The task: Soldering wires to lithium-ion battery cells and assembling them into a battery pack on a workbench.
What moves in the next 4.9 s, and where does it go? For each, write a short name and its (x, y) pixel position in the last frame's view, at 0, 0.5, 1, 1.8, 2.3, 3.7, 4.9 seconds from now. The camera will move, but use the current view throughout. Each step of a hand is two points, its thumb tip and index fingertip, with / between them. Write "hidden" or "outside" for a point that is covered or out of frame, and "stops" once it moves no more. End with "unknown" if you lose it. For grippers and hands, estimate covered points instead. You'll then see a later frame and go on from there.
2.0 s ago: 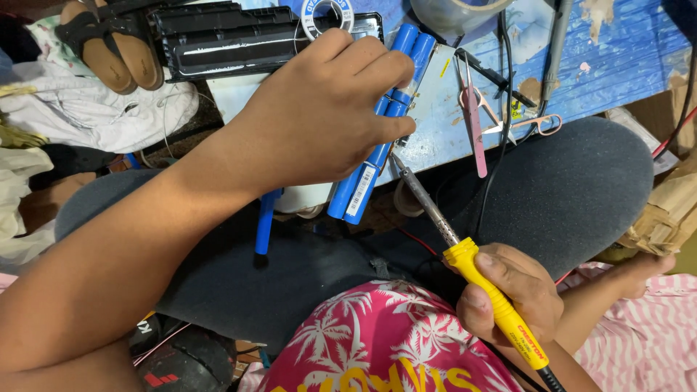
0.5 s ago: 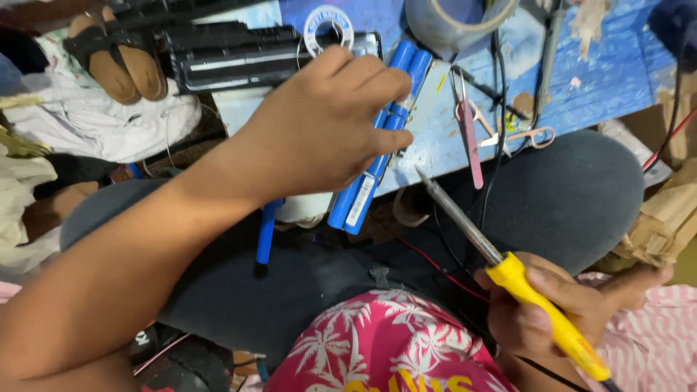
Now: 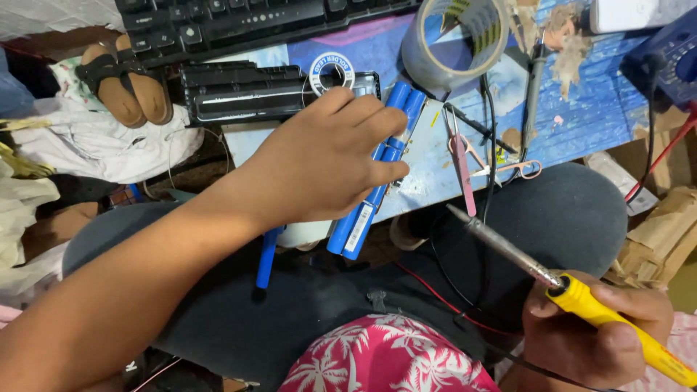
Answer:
yellow soldering iron: (575, 296) (591, 297) (593, 294) (609, 291) (638, 260) outside outside
blue battery cell pack: (380, 166) (381, 167) (382, 167) (379, 168) (379, 168) (379, 168) (392, 149)
left hand: (372, 170)/(397, 172) (375, 170)/(398, 172) (376, 172)/(397, 171) (360, 127)/(387, 124) (307, 138)/(304, 154) (188, 176)/(163, 151) (404, 180)/(380, 132)
right hand: (607, 295)/(556, 306) (639, 327)/(613, 296) (644, 324)/(615, 294) (655, 321)/(620, 297) (608, 312)/(663, 279) outside outside

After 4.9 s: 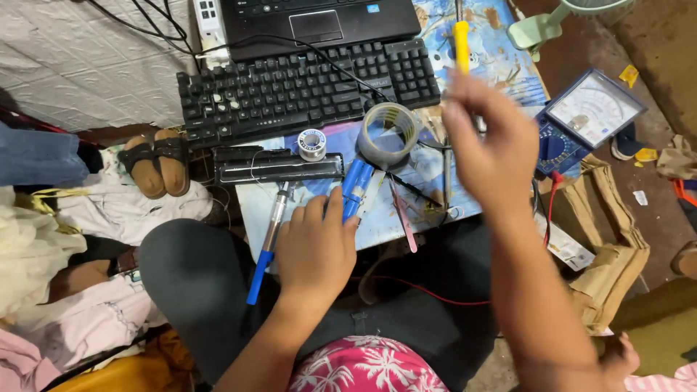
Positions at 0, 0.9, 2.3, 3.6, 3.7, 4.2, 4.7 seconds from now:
blue battery cell pack: (347, 201) (344, 196) (333, 206) (336, 195) (337, 192) stops
thin black rod tool: (416, 192) (416, 192) (411, 180) (412, 213) (409, 224) (398, 229) (368, 227)
left hand: (354, 221)/(337, 189) (353, 213)/(335, 192) (320, 246)/(309, 214) (352, 194)/(336, 183) (349, 192)/(337, 184) (340, 181)/(336, 170) (326, 162)/(343, 176)
right hand: (451, 107)/(446, 91) (353, 275)/(350, 260) (428, 190)/(429, 186) (456, 226)/(453, 231) (450, 233)/(447, 238) (443, 242)/(441, 241) (411, 229)/(403, 228)

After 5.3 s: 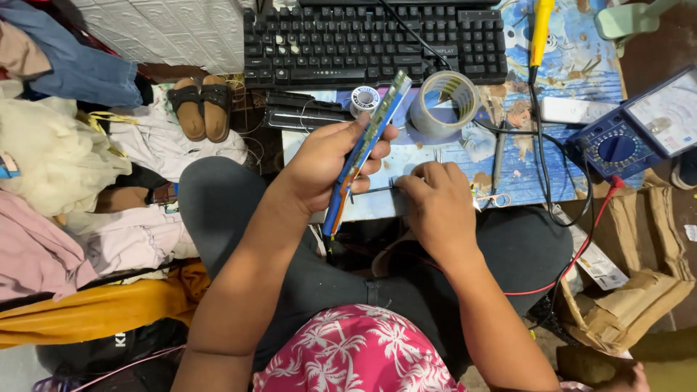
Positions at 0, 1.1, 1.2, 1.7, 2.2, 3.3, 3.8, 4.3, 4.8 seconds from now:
blue battery cell pack: (362, 152) (391, 168) (392, 169) (382, 158) (393, 160) (378, 177) (365, 175) stops
pink tweezers: (438, 159) (438, 159) (451, 195) (439, 180) (467, 172) hidden hidden hidden hidden
left hand: (367, 112)/(392, 136) (403, 147)/(399, 160) (403, 149)/(396, 161) (385, 132)/(393, 138) (405, 138)/(402, 155) (382, 159)/(394, 150) (332, 195)/(340, 170) (332, 190)/(343, 172) (332, 191)/(344, 174)
right hand: (404, 185)/(402, 186) (448, 179)/(447, 161) (444, 184)/(449, 160) (437, 189)/(440, 175) (453, 175)/(456, 161) (416, 188)/(411, 172) (402, 196)/(407, 174) (404, 181)/(402, 162) (396, 186)/(393, 166)

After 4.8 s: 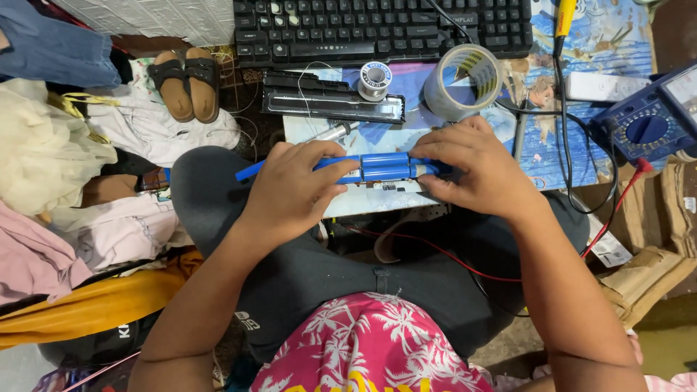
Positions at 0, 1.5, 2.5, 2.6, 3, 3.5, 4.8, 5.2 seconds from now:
blue battery cell pack: (379, 169) (379, 175) (379, 175) (379, 174) (380, 176) (380, 175) (411, 170) (405, 174)
left hand: (343, 184)/(356, 166) (340, 187)/(349, 172) (340, 186)/(346, 177) (340, 186)/(348, 176) (346, 189)/(352, 165) (364, 194)/(364, 157) (395, 180)/(395, 157) (374, 191)/(378, 167)
right hand: (413, 177)/(410, 155) (415, 184)/(413, 164) (411, 184)/(413, 165) (412, 185)/(412, 166) (412, 187)/(414, 167) (418, 187)/(413, 165) (458, 182)/(458, 175) (460, 199)/(449, 178)

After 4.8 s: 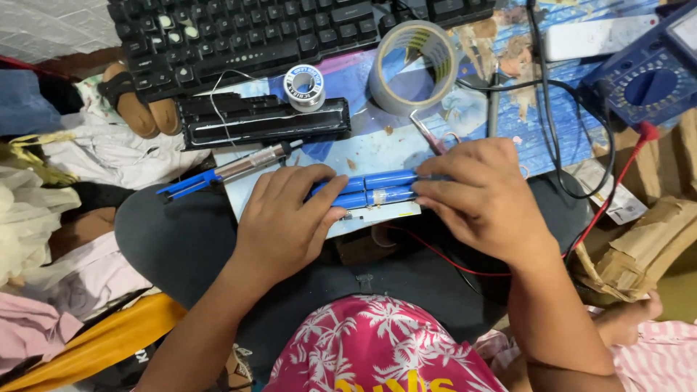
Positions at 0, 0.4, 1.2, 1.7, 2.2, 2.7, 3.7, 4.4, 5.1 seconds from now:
blue battery cell pack: (362, 193) (357, 196) (343, 198) (345, 189) (344, 179) (344, 177) (342, 185) (320, 198) (325, 203)
left hand: (345, 207)/(343, 179) (323, 225)/(324, 195) (313, 211)/(317, 197) (314, 211)/(319, 188) (305, 195)/(315, 146) (312, 198)/(320, 142) (317, 202)/(326, 168) (309, 207)/(331, 164) (316, 223)/(329, 194)
right hand: (418, 199)/(417, 189) (425, 213)/(409, 193) (384, 225)/(378, 175) (380, 197)/(376, 171) (389, 185)/(386, 114) (386, 187)/(377, 111) (361, 204)/(363, 164) (330, 218)/(325, 199) (341, 207)/(335, 187)

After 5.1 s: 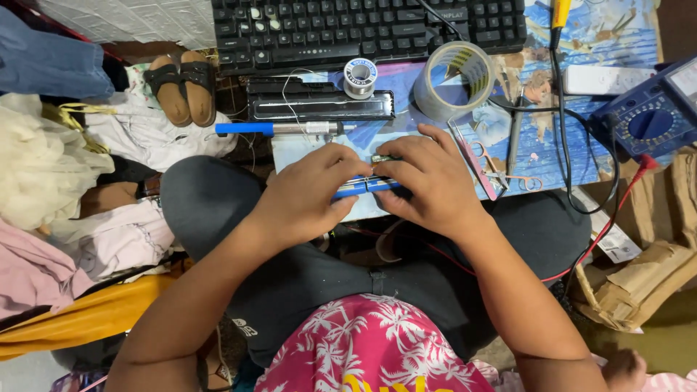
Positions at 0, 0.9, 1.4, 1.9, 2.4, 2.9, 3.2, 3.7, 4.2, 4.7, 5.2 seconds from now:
blue battery cell pack: (364, 182) (369, 175) (368, 170) (364, 159) (359, 156) (363, 159) (364, 172) (379, 185) (395, 183) (399, 180) (398, 176)
left hand: (352, 200)/(370, 173) (365, 186)/(375, 164) (362, 177)/(373, 157) (354, 172)/(365, 156) (347, 170)/(362, 158) (354, 176)/(366, 160) (362, 177)/(371, 162) (362, 192)/(366, 180) (363, 195)/(366, 176) (390, 183)/(395, 169) (392, 183)/(394, 163)
right hand: (377, 188)/(375, 169) (379, 181)/(377, 159) (382, 177)/(379, 150) (374, 159)/(372, 139) (369, 152)/(371, 138) (368, 159)/(373, 143) (374, 178)/(374, 159) (409, 188)/(410, 164) (423, 193)/(421, 177) (418, 190)/(418, 171) (416, 184)/(415, 165)

